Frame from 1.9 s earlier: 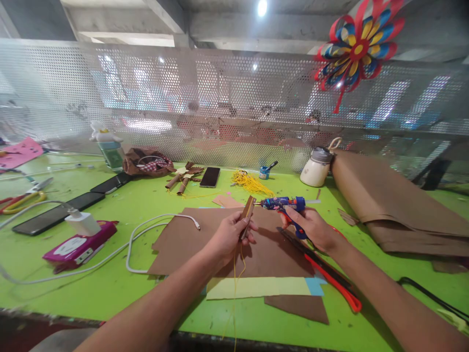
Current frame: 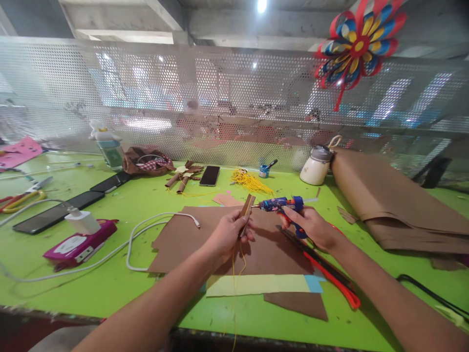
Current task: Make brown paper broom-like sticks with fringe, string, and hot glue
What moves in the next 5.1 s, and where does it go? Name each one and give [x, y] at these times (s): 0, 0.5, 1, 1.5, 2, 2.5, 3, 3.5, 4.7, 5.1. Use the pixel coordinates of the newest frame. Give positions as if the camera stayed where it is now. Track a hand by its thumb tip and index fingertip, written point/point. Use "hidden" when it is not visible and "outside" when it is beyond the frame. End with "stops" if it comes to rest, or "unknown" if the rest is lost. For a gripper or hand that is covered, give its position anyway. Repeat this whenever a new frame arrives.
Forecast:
blue hot glue gun: [284, 204] [286, 201] [283, 207] [284, 203] [290, 198] [289, 199] [283, 204] [282, 208] [263, 220] [267, 215]
fringed brown paper stick: [246, 211] [247, 211] [247, 211] [247, 211] [249, 211] [249, 211] [247, 209] [246, 209] [244, 205] [258, 213]
left hand: [250, 216]/[253, 218] [251, 217]/[252, 220] [249, 216]/[252, 218] [250, 216]/[252, 219] [253, 217]/[255, 221] [253, 216]/[256, 222] [252, 215]/[255, 216] [252, 215]/[253, 216] [248, 212]/[251, 217] [259, 221]/[264, 222]
right hand: [286, 210]/[286, 227] [287, 207]/[288, 223] [284, 212]/[285, 229] [285, 208]/[285, 227] [292, 201]/[287, 214] [291, 203]/[285, 211] [286, 207]/[282, 220] [283, 210]/[280, 226] [269, 229]/[267, 219] [263, 207]/[263, 197]

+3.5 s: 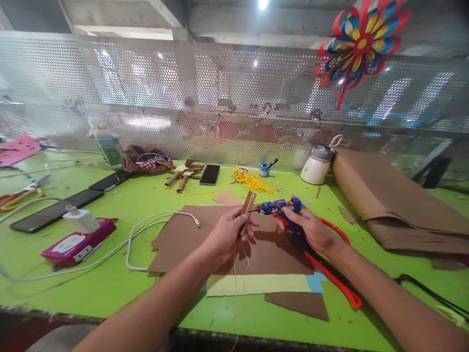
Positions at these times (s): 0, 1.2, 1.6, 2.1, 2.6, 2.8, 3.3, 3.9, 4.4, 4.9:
blue hot glue gun: [284, 207] [264, 219] [267, 214] stops
fringed brown paper stick: [247, 208] [245, 205] [259, 212] [260, 217] [262, 222] [259, 227] stops
length of yellow string: [235, 274] [235, 280] [240, 279] [239, 276] [241, 276] [241, 279] stops
left hand: [252, 214]/[254, 216] [249, 212]/[252, 217] [260, 220]/[264, 221] [255, 230]/[265, 223] [271, 225]/[269, 227] [268, 218]/[266, 230] [269, 223]/[264, 231] [268, 223]/[267, 231] [272, 230]/[270, 231] [271, 231]/[269, 231]
right hand: [285, 210]/[281, 225] [269, 228]/[268, 218] [264, 206]/[264, 197] [262, 209]/[265, 195] [265, 206]/[265, 201] [264, 210]/[263, 206] [269, 207]/[265, 205] [261, 217]/[263, 200] [271, 208]/[268, 201] [270, 207]/[266, 202]

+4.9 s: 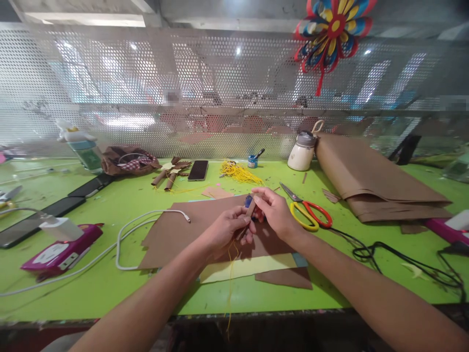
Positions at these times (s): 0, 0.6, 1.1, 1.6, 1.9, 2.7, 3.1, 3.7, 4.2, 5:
blue hot glue gun: [249, 201] [249, 201] [249, 201] [249, 201] [249, 201] [263, 201] [256, 204] [258, 206] [258, 207] [260, 212]
fringed brown paper stick: [248, 215] [244, 218] [245, 218] [225, 203] [225, 204] [224, 206] [226, 212] [229, 210] stops
left hand: [255, 218]/[254, 219] [249, 213]/[253, 219] [246, 212]/[256, 216] [223, 196]/[233, 197] [224, 197]/[232, 196] [223, 200]/[230, 199] [226, 203]/[232, 203] [231, 206]/[234, 206] [230, 207]/[233, 209] [231, 208]/[237, 209]
right hand: [254, 196]/[251, 192] [249, 207]/[249, 192] [249, 203]/[250, 192] [239, 218]/[249, 232] [250, 207]/[250, 214] [267, 212]/[259, 200] [265, 217]/[259, 220] [264, 219]/[259, 224] [263, 217]/[267, 229] [266, 222]/[267, 232]

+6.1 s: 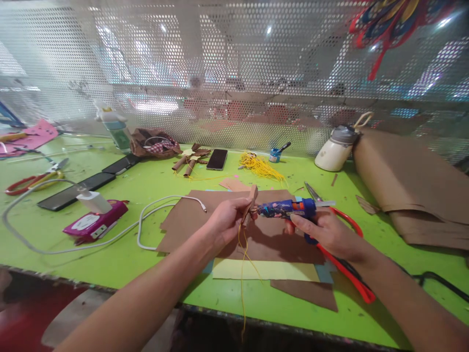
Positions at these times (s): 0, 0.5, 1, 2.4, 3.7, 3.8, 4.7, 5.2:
blue hot glue gun: [289, 209] [289, 209] [291, 207] [287, 214] [285, 219] [286, 219] [270, 205] [273, 210]
fringed brown paper stick: [249, 206] [249, 207] [249, 206] [249, 205] [249, 205] [249, 204] [249, 199] [251, 196]
left hand: [251, 204]/[255, 204] [251, 203]/[255, 204] [250, 203]/[255, 205] [250, 202]/[258, 204] [250, 201]/[258, 204] [250, 201]/[258, 204] [252, 193]/[258, 197] [261, 197]/[261, 200]
right hand: [291, 218]/[290, 234] [291, 217]/[292, 234] [292, 215]/[292, 232] [291, 222]/[290, 238] [290, 227]/[287, 243] [291, 227]/[290, 243] [271, 209]/[276, 206] [250, 213]/[252, 226]

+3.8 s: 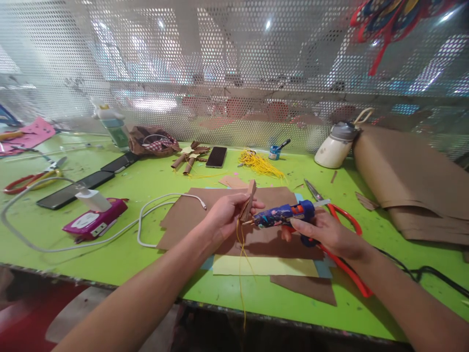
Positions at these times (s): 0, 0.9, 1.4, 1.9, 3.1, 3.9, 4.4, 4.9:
blue hot glue gun: [286, 215] [270, 202] [273, 206] stops
fringed brown paper stick: [248, 201] [249, 196] [251, 193] [251, 196] [254, 202] [250, 202] [251, 200] [256, 188]
length of yellow string: [242, 258] [244, 262] [245, 261] [247, 257] [247, 259] [246, 259] [247, 259] [252, 255]
left hand: [249, 198]/[257, 201] [252, 190]/[258, 194] [260, 193]/[261, 197] [259, 195]/[259, 198] [262, 199]/[259, 206] [257, 194]/[255, 202] [254, 192]/[257, 198] [264, 198]/[265, 203]
right hand: [291, 223]/[289, 239] [271, 206]/[276, 203] [250, 210]/[252, 222] unknown

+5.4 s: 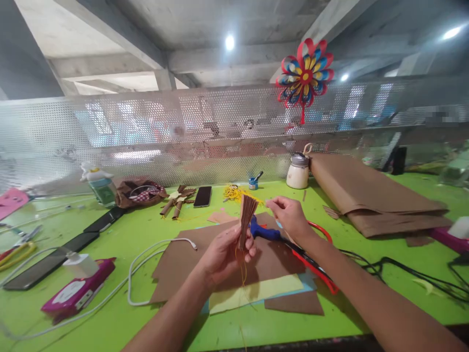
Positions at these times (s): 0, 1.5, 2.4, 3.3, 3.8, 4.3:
fringed brown paper stick: [245, 221] [251, 226] [248, 237] [239, 223] [226, 227] [223, 229]
length of yellow string: [243, 274] [282, 263] [266, 277] [261, 290] [268, 265] hidden
left hand: [241, 227]/[250, 237] [244, 232]/[261, 227] [241, 224]/[254, 239] [246, 225]/[252, 229] [227, 223]/[231, 222] [226, 223]/[230, 223]
right hand: [266, 199]/[268, 208] [276, 204]/[267, 196] [264, 234]/[253, 233] [242, 232]/[243, 235] [258, 202]/[263, 206] unknown

